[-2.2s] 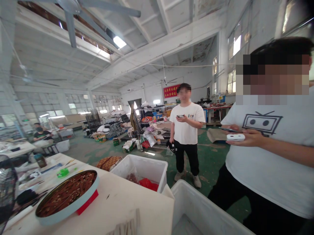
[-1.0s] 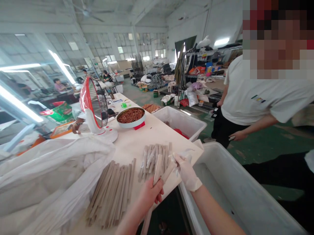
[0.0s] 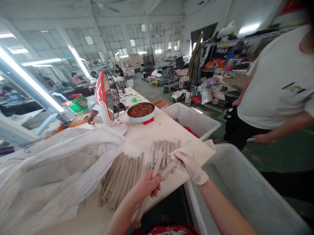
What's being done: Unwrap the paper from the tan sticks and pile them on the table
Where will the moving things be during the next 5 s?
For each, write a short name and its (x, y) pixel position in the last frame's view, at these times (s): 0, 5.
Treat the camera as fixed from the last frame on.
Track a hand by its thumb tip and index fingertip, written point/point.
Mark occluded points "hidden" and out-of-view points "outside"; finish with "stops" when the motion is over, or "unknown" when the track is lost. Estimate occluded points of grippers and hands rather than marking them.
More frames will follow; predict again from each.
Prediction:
bunch of tan sticks: (154, 178) (160, 155)
crumpled white wrapping paper: (182, 157) (186, 170)
left hand: (162, 176)/(160, 181) (168, 155)/(166, 156)
right hand: (175, 152)/(177, 160) (184, 162)/(176, 162)

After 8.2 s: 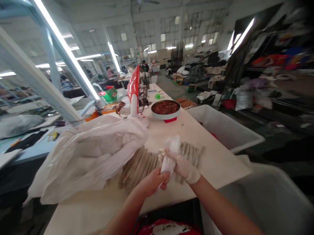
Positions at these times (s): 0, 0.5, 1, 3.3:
crumpled white wrapping paper: (170, 160) (190, 164) (186, 181) (194, 167)
left hand: (171, 174)/(168, 178) (171, 164)/(172, 166) (172, 151)/(174, 151) (189, 152)/(187, 153)
right hand: (166, 152)/(163, 153) (232, 148)/(204, 143) unknown

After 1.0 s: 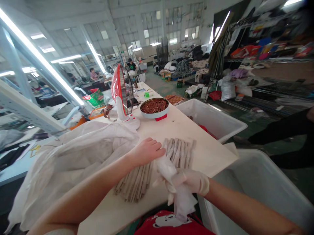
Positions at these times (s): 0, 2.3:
crumpled white wrapping paper: (174, 183) (183, 166)
left hand: (160, 153)/(162, 152) (178, 151)/(176, 153)

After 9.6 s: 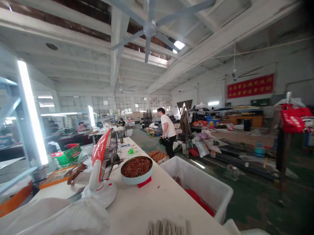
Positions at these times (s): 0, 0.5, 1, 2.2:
right hand: (178, 213)/(174, 205) outside unknown

